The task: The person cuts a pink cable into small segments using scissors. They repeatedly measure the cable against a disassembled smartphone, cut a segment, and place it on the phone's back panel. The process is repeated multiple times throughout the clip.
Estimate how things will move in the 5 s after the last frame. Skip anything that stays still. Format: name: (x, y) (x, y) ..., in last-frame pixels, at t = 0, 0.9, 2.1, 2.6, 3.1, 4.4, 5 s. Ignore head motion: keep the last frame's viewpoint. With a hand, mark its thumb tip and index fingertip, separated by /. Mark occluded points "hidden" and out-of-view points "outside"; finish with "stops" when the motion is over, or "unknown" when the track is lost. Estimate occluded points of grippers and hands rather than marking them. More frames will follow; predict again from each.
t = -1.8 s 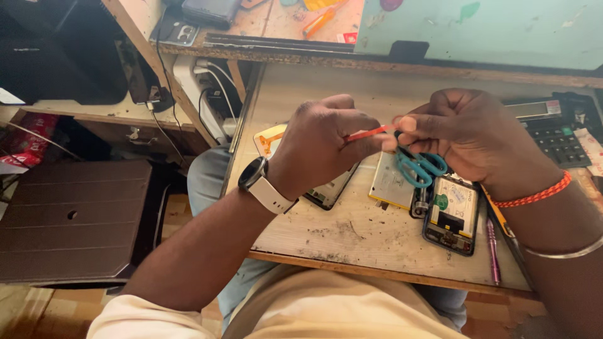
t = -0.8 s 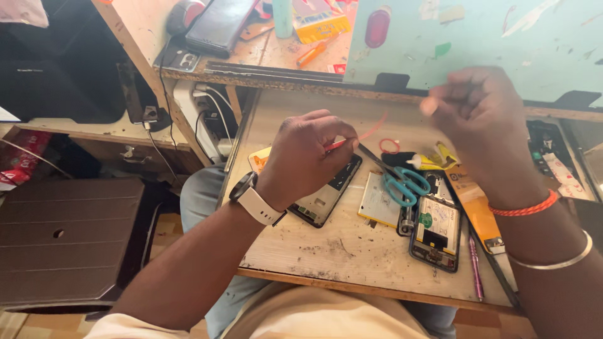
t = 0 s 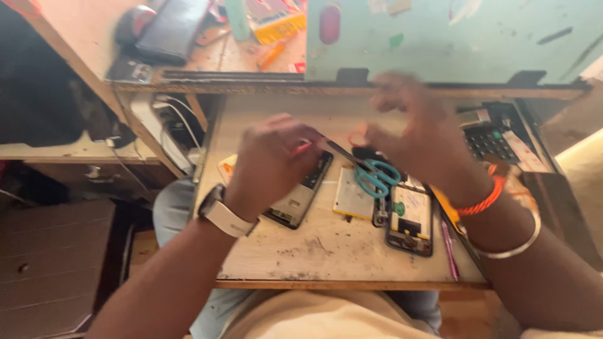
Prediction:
red tape roll: (303, 148) (278, 123) (289, 150) (294, 150) (293, 152) (295, 154) (294, 149)
teal-handled scissors: (367, 170) (365, 136) (335, 142) (336, 144) (336, 146) (347, 145) outside
left hand: (319, 143)/(318, 138) (274, 97)/(279, 97) (284, 113)/(283, 124) (289, 118)/(293, 122) (296, 119)/(301, 122) (297, 125)/(304, 120) (292, 118)/(297, 120)
right hand: (370, 136)/(377, 103) (378, 160)/(367, 129) (356, 165)/(336, 156) (365, 166)/(337, 159) (352, 173)/(326, 154) (354, 167)/(341, 155) (413, 76)/(426, 65)

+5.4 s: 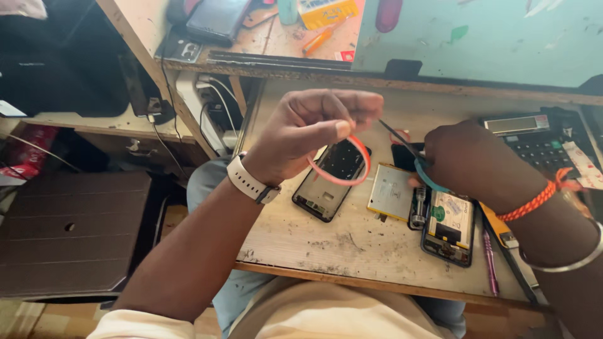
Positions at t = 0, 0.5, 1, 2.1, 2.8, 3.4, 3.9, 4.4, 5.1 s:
red tape roll: (339, 162) (341, 183) (338, 188) (298, 194) (266, 229) (271, 228) (280, 229) stops
teal-handled scissors: (418, 158) (428, 167) (418, 174) stops
short pink tape strip: hidden (386, 139) (384, 142) hidden (322, 182) (312, 182) stops
left hand: (344, 125)/(346, 129) (335, 149)/(335, 155) (340, 163)/(339, 163) (321, 188)/(328, 187) (280, 242)/(277, 238) (282, 241)/(282, 235) (287, 242)/(287, 237) (290, 239)/(292, 235) (293, 238)/(291, 234)
right hand: (416, 176)/(440, 163) (420, 128)/(414, 153) (422, 119)/(409, 141) (406, 131)/(404, 121) (341, 160)/(340, 162) (327, 166)/(327, 166) (331, 161)/(335, 160) (332, 162)/(337, 159) (318, 182)/(338, 156)

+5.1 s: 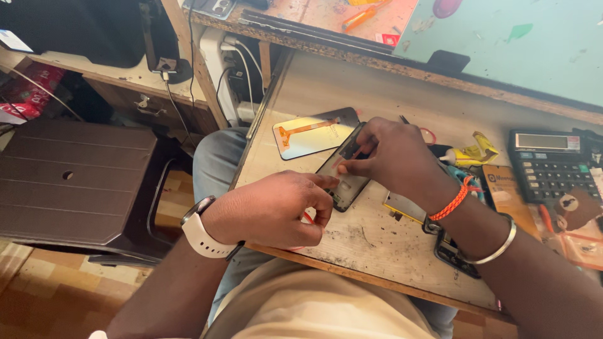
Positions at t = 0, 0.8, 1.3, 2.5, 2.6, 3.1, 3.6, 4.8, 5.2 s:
red tape roll: (305, 223) (303, 223) (303, 234) (397, 137) (413, 140) (424, 145) (421, 143) (416, 148) (415, 146)
left hand: (314, 233)/(312, 228) (312, 233)/(308, 228) (320, 239)/(317, 236) (386, 112)/(401, 73) (394, 118)/(406, 71) (417, 156)/(429, 81) (426, 182)/(434, 68) (429, 184)/(415, 43) (427, 180)/(415, 41)
right hand: (342, 174)/(365, 149) (367, 147)/(374, 135) (414, 125)/(414, 118) (416, 152)/(437, 109) (397, 171)/(426, 104) (383, 170)/(432, 115) (379, 184)/(416, 117) (436, 180)/(458, 145) (449, 189)/(466, 163)

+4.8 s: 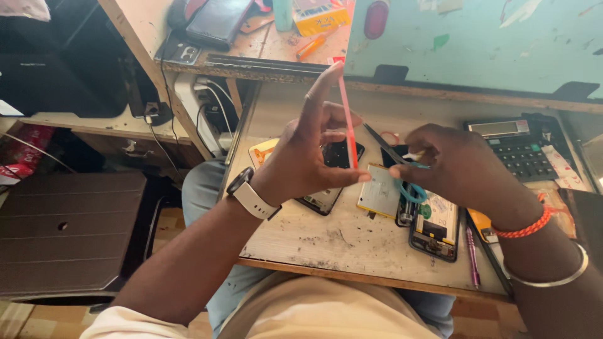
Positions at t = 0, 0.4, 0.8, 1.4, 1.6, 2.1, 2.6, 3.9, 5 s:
red tape roll: (352, 153) (351, 151) (348, 148) (349, 165) (354, 177) (358, 200) (359, 207) (361, 211) (336, 166)
teal-handled scissors: (401, 168) (407, 169) (412, 173) (441, 162) (426, 169) (410, 180) (401, 183) (404, 193) (445, 158)
short pink tape strip: hidden hidden hidden hidden hidden hidden hidden (376, 148) (333, 88)
left hand: (370, 182)/(334, 67) (369, 179)/(334, 65) (366, 177)/(331, 63) (360, 192)/(340, 76) (361, 206)/(354, 87) (359, 229)/(376, 105) (351, 236)/(376, 113) (359, 235)/(384, 117) (341, 178)/(330, 68)
right hand: (390, 180)/(407, 146) (409, 187)/(420, 161) (418, 183)/(418, 156) (451, 205)/(442, 148) (437, 212)/(426, 155) (436, 233)/(405, 169) (429, 238)/(397, 177) (406, 236)/(401, 184) (455, 168)/(460, 148)

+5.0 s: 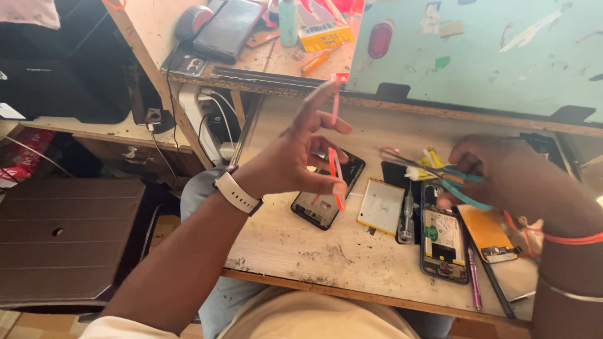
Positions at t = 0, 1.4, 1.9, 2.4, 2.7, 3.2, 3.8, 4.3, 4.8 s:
red tape roll: (336, 179) (341, 243) (353, 238) (366, 254) stops
teal-handled scissors: (443, 175) (404, 143) stops
black and grey phone frame: (328, 188) (328, 188) (328, 188) (332, 184) (333, 184) (338, 178) (360, 178) stops
short pink tape strip: (336, 104) (386, 188) hidden hidden hidden (367, 187) stops
left hand: (341, 191)/(335, 85) (345, 258)/(391, 169) (364, 263)/(389, 150) (338, 188)/(322, 150) (332, 200)/(310, 160) (332, 186)/(329, 167) (346, 186)/(357, 161) (353, 199)/(358, 162) (350, 199)/(356, 163)
right hand: (453, 186)/(458, 166) (399, 182)/(396, 172) (470, 150)/(488, 105) (396, 154)/(419, 120) (381, 167)/(395, 155) (393, 184)/(404, 179) (389, 183)/(399, 180) (388, 184)/(398, 181) (383, 185)/(394, 186)

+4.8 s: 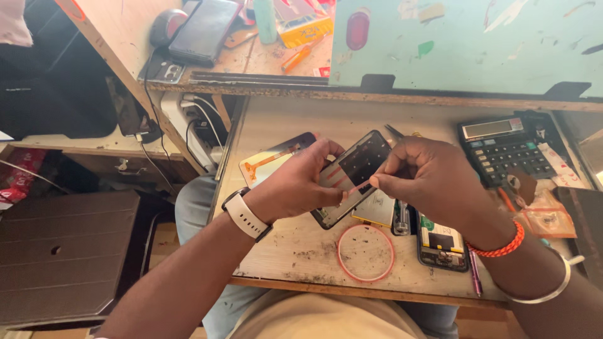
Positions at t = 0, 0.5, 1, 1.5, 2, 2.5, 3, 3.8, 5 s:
black and grey phone frame: (353, 179) (359, 176) (362, 176) (362, 174) (362, 171) (359, 167) (355, 166) (344, 170) (323, 175)
left hand: (344, 198)/(348, 160) (345, 195)/(344, 154) (347, 192)/(345, 152) (346, 190)/(345, 151) (346, 192)/(348, 150) (339, 146)/(349, 153) (333, 140)/(346, 150) (319, 122)/(360, 136) (340, 157)/(326, 149)
right hand: (377, 181)/(388, 181) (374, 179)/(397, 172) (380, 172)/(418, 132) (369, 181)/(406, 121) (378, 168)/(403, 115) (362, 180)/(401, 113) (377, 158)/(400, 110) (365, 166)/(384, 124) (353, 296)/(375, 274)

